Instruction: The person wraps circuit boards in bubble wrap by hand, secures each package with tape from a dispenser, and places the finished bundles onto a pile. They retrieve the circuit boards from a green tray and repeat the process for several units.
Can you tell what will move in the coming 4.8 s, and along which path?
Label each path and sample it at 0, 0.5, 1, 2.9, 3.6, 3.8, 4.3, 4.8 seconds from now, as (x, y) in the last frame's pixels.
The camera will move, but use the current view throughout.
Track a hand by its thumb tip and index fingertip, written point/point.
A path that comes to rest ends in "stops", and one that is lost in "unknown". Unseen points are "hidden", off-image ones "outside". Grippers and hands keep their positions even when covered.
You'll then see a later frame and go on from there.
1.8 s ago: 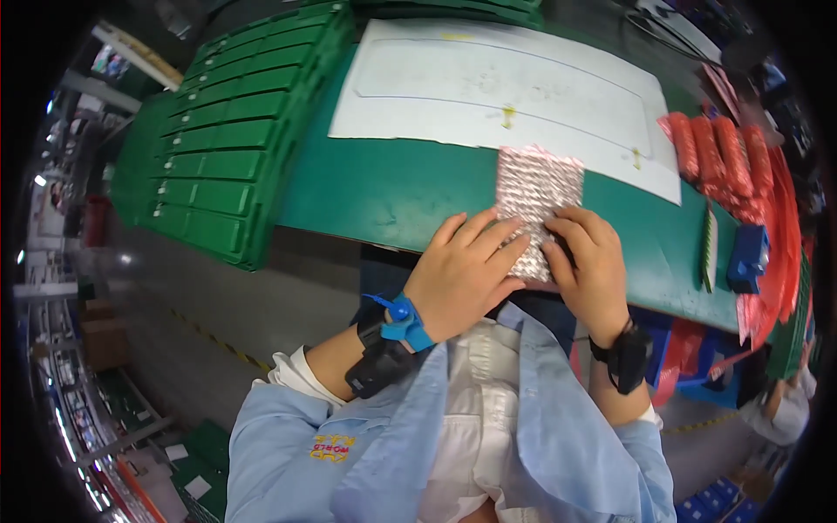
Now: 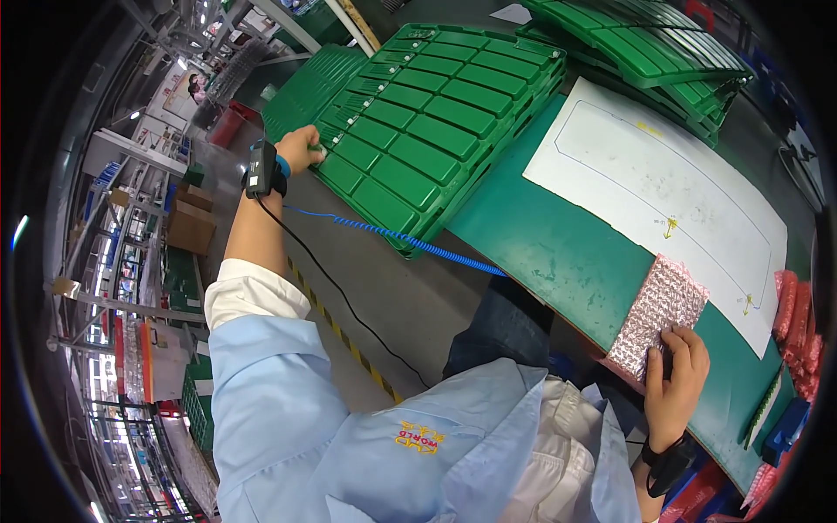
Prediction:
bunch of green circuit boards: (318, 148) hidden hidden (353, 104) (351, 100) (357, 105) (359, 98) (543, 114)
left hand: (316, 155)/(312, 141) (327, 112)/(315, 128) (325, 125)/(318, 135) (364, 91)/(344, 99) (357, 68)/(350, 86) (372, 77)/(347, 90) (365, 80)/(351, 87) (561, 95)/(559, 79)

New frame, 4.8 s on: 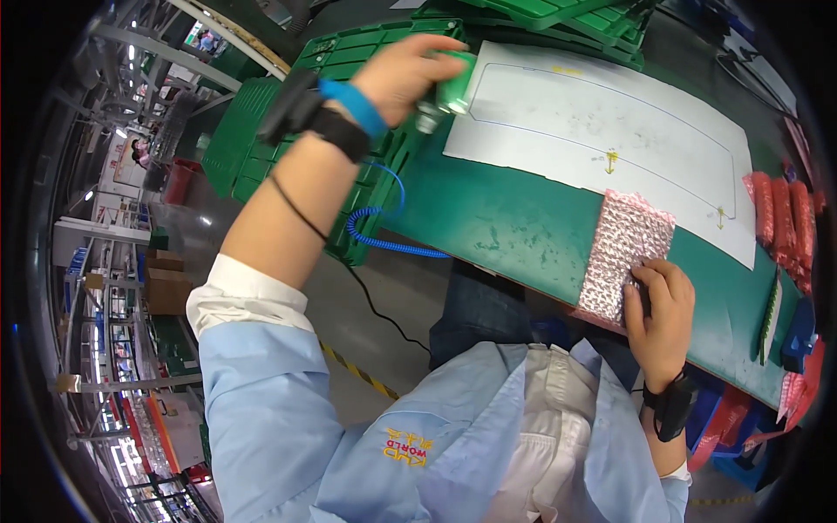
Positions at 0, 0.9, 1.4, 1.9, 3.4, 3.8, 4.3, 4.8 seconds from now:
pink bubble wrap sheet: (625, 259) (620, 259) (624, 260) (623, 260) (623, 270) (625, 271) (620, 286) (620, 285)
green circuit board: hidden (510, 129) (510, 129) (509, 124) (494, 151) stops
left hand: (457, 65)/(455, 49) (367, 81)/(354, 65) (517, 177)/(512, 142) (504, 149)/(496, 136) (609, 298)/(615, 277) (608, 300)/(620, 276) (605, 300)/(617, 273) (610, 326)/(627, 287)
right hand: (634, 289)/(642, 272) (628, 290)/(637, 271) (630, 290)/(639, 272) (629, 289)/(637, 271) (643, 268)/(651, 242) (642, 260)/(649, 238) (633, 278)/(632, 262) (640, 298)/(634, 285)

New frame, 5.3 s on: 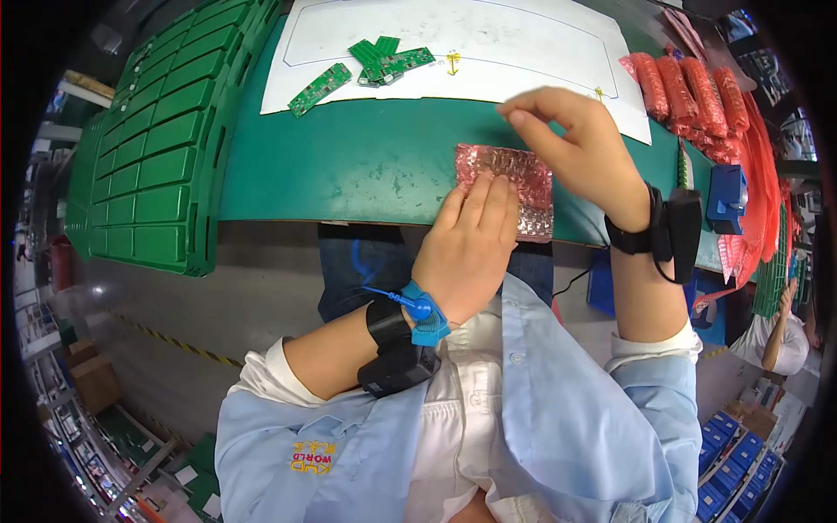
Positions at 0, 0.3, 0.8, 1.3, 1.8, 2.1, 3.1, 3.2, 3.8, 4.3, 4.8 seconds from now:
green circuit board: (407, 60) (406, 62) (394, 70) (497, 98) (505, 162) (507, 157) (507, 166) (506, 165) (511, 168) hidden hidden
right hand: (519, 118)/(508, 112) (431, 77)/(430, 59) (389, 77)/(387, 51) (507, 75)/(506, 63) (534, 184)/(527, 165) (538, 175)/(530, 153) (529, 169)/(514, 143) (527, 170)/(514, 147) (524, 167)/(538, 162) (533, 188)/(528, 175) (447, 60)/(444, 35)

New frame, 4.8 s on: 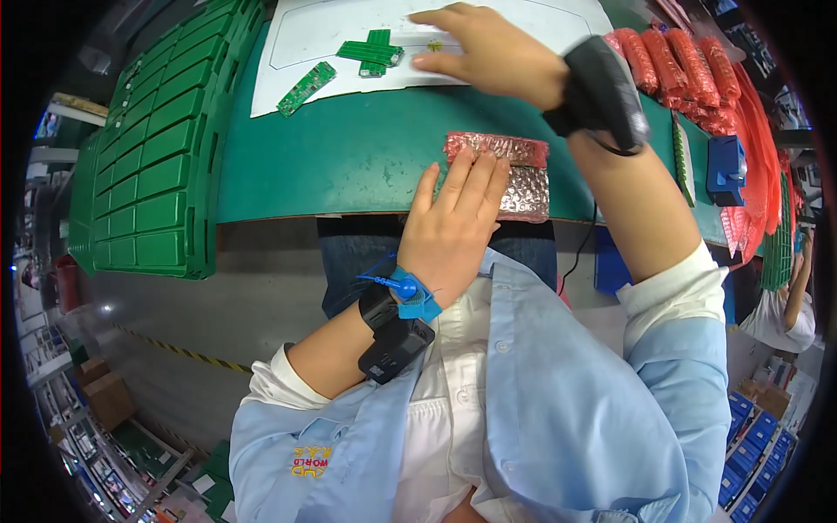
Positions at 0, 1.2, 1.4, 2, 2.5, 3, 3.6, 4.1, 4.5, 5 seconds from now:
green circuit board: (369, 52) (501, 148) (498, 149) (495, 154) (502, 160) hidden hidden hidden hidden hidden
green circuit board: (375, 54) (375, 54) (375, 54) (375, 54) (375, 54) (375, 54) (373, 58) (471, 125) (493, 143) (495, 160)
left hand: (491, 221)/(500, 164) (490, 223)/(500, 172) (493, 226)/(503, 170) (486, 232)/(489, 175) (494, 234)/(493, 179) (503, 237)/(503, 190) (501, 235)/(504, 192) (501, 236)/(502, 191) (500, 238)/(503, 189) (493, 241)/(498, 191)
right hand: (426, 50)/(420, 25) (526, 166)/(523, 136) (525, 165)/(524, 138) (514, 157)/(515, 142) (518, 163)/(523, 148) (547, 130)/(532, 116) (385, 56)/(352, 37) (486, 117)/(485, 109) (510, 137)/(506, 125) (513, 158)/(506, 142)

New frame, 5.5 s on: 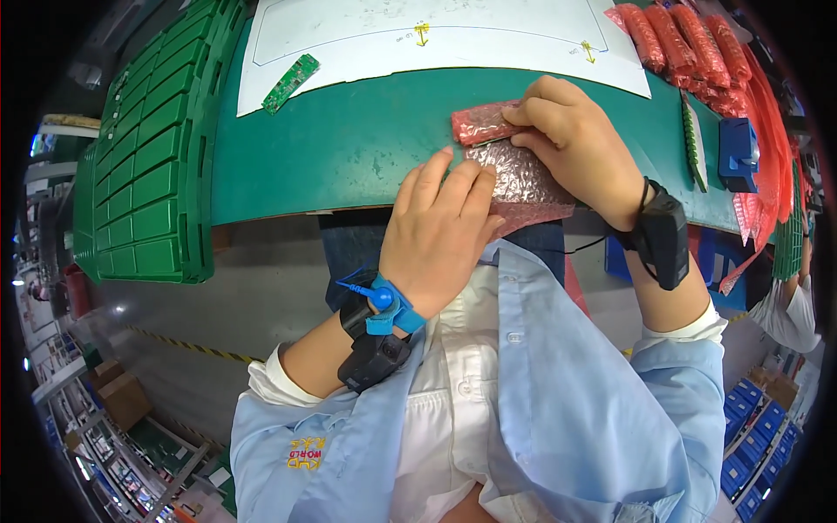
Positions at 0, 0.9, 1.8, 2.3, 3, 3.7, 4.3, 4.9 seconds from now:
pink bubble wrap sheet: (513, 160) (519, 161) (519, 161) (516, 162) (516, 171) (513, 156) (518, 144) (519, 156)
green circuit board: (290, 82) (290, 82) (502, 123) (508, 123) (518, 149) hidden hidden hidden
left hand: (492, 222)/(488, 170) (514, 215)/(499, 182) (507, 215)/(495, 192) (500, 215)/(496, 174) (492, 217)/(490, 174) (501, 215)/(493, 162) (512, 213)/(495, 174) (109, 189)/(103, 166)
right hand: (528, 133)/(518, 114) (344, 64)/(322, 40) (519, 103)/(511, 98) (529, 108)/(526, 100) (534, 143)/(515, 120) (528, 144)/(524, 129) (524, 153)/(518, 125) (538, 154)/(529, 128)

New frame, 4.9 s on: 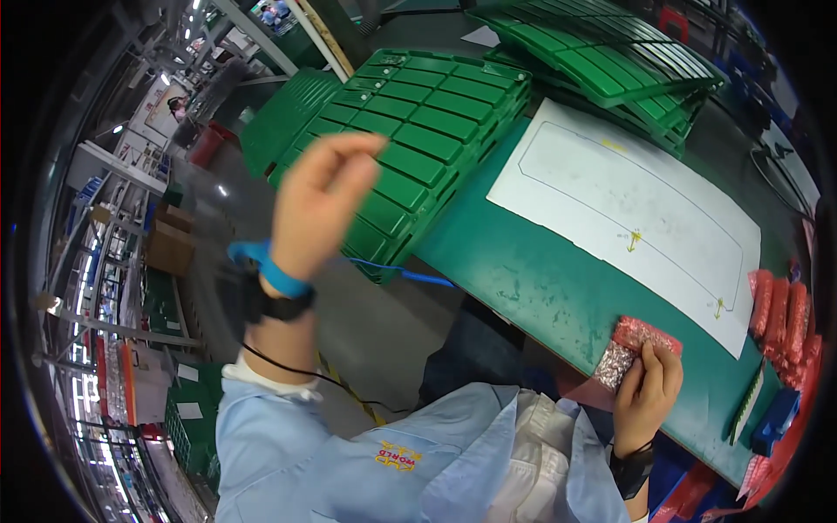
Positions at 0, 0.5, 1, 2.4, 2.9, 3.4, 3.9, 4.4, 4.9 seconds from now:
bunch of green circuit boards: hidden hidden (346, 77) (371, 74) (362, 61) (357, 62) (352, 63) (366, 54) (362, 61)
left hand: (373, 170)/(374, 144) (345, 98)/(345, 85) (354, 76)/(346, 73) (379, 72)/(363, 63) (373, 60)/(360, 52) (379, 81)/(351, 85) (363, 74)/(347, 76) (374, 59)/(360, 60) (367, 66)/(359, 55)

